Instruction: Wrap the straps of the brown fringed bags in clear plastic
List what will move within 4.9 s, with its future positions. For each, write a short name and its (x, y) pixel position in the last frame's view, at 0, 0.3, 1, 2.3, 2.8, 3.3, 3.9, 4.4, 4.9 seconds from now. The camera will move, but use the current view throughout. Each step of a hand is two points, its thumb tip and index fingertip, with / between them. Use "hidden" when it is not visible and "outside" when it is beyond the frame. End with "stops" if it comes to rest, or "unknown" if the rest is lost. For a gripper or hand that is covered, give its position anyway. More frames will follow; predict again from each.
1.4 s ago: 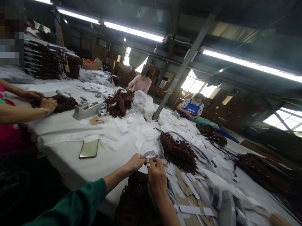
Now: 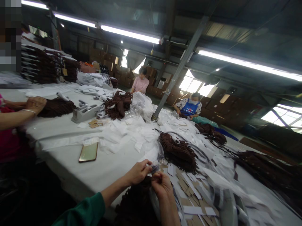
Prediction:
brown fringed bag: (138, 204) (137, 205) (140, 205) (148, 217) (150, 219) (140, 203) (140, 202) (143, 205) (143, 210)
short clear plastic sleeve: (155, 168) (155, 167) (152, 162) (145, 170) (147, 171) (144, 163) (142, 166) (144, 165) (146, 164)
coiled strap wrapped in clear plastic: (177, 204) (177, 204) (177, 204) (177, 204) outside outside stops
small cardboard strip: hidden hidden hidden hidden hidden hidden hidden (201, 213) (179, 189)
left hand: (151, 167)/(152, 166) (152, 169)/(153, 167) (152, 162)/(147, 168) (145, 173)/(142, 178) (149, 174)/(145, 173) (145, 164)/(141, 165) (142, 166)/(138, 168) (145, 167)/(141, 170) (144, 163)/(143, 169)

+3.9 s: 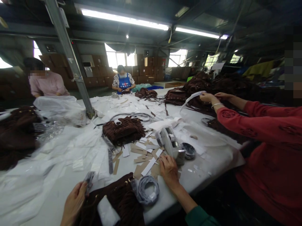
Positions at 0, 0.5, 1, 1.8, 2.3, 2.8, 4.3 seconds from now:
brown fringed bag: (112, 205) (113, 206) (107, 217) (96, 223) (95, 224) (93, 223) outside
short clear plastic sleeve: (89, 179) (89, 177) (86, 178) (80, 181) (82, 179) (83, 178) (85, 177)
small cardboard strip: hidden (155, 158) (127, 165) (87, 180) (88, 181) (87, 179) (78, 179)
left hand: (87, 181)/(89, 184) (88, 180)/(90, 184) (79, 181)/(88, 183) (72, 183)/(83, 185) (74, 183)/(84, 185) (77, 182)/(84, 185) (84, 181)/(84, 187)
right hand: (160, 158)/(159, 156) (154, 157)/(154, 157) (129, 166)/(131, 173) (93, 178)/(91, 186) (89, 178)/(89, 187) (84, 178)/(89, 180) (82, 183)/(89, 184)

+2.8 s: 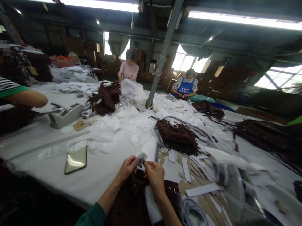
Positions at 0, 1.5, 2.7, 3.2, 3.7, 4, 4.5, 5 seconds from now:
brown fringed bag: (141, 202) (137, 203) (135, 200) (131, 202) stops
small cardboard strip: (144, 162) (138, 156) (138, 158) (135, 157) (137, 159) (135, 157) (137, 159) (137, 160)
left hand: (139, 159)/(139, 164) (142, 161)/(139, 166) (141, 161)/(141, 167) (140, 161)/(140, 167) (139, 165)/(139, 170) (139, 162)/(140, 168) (137, 165)/(137, 169) (139, 167)/(136, 172)
right hand: (144, 160)/(144, 163) (142, 163)/(142, 166) (141, 163)/(141, 167) (144, 166)/(142, 164) (138, 159)/(139, 159) (140, 163)/(138, 159) (138, 168)/(138, 165) (139, 169)/(137, 157)

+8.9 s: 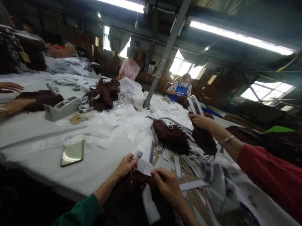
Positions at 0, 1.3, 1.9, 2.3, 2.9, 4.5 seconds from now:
brown fringed bag: (134, 200) (136, 193) (138, 193) (138, 193) (138, 195) (131, 200)
short clear plastic sleeve: (138, 154) (135, 157) (135, 157) (134, 153) (138, 152) (141, 160)
left hand: (140, 159)/(136, 160) (135, 151)/(135, 157) (134, 151)/(135, 158) (133, 151)/(132, 158) (135, 154)/(133, 155) (138, 156)/(138, 158)
right hand: (153, 171)/(150, 175) (137, 157)/(137, 162) (138, 157)/(138, 159) (141, 157)/(143, 153) (135, 157)/(141, 149) (183, 190)/(174, 184)

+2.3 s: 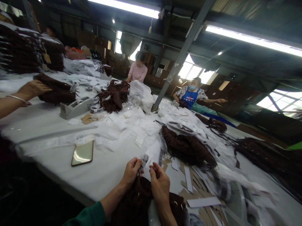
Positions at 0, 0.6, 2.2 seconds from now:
brown fringed bag: (144, 204) (143, 207) (136, 210)
short clear plastic sleeve: (144, 161) (148, 161) (150, 170)
left hand: (143, 159)/(141, 166) (146, 162)/(143, 163) (148, 165)/(147, 166)
right hand: (152, 167)/(153, 162) (146, 166)/(151, 157) (199, 211)/(187, 202)

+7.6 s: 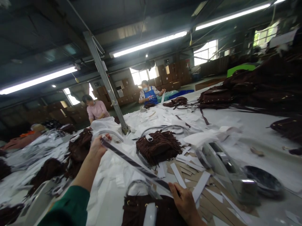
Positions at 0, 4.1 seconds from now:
long strap in clear plastic sleeve: (136, 165) outside
left hand: (98, 132)/(101, 130) outside
right hand: (169, 184)/(173, 195) outside

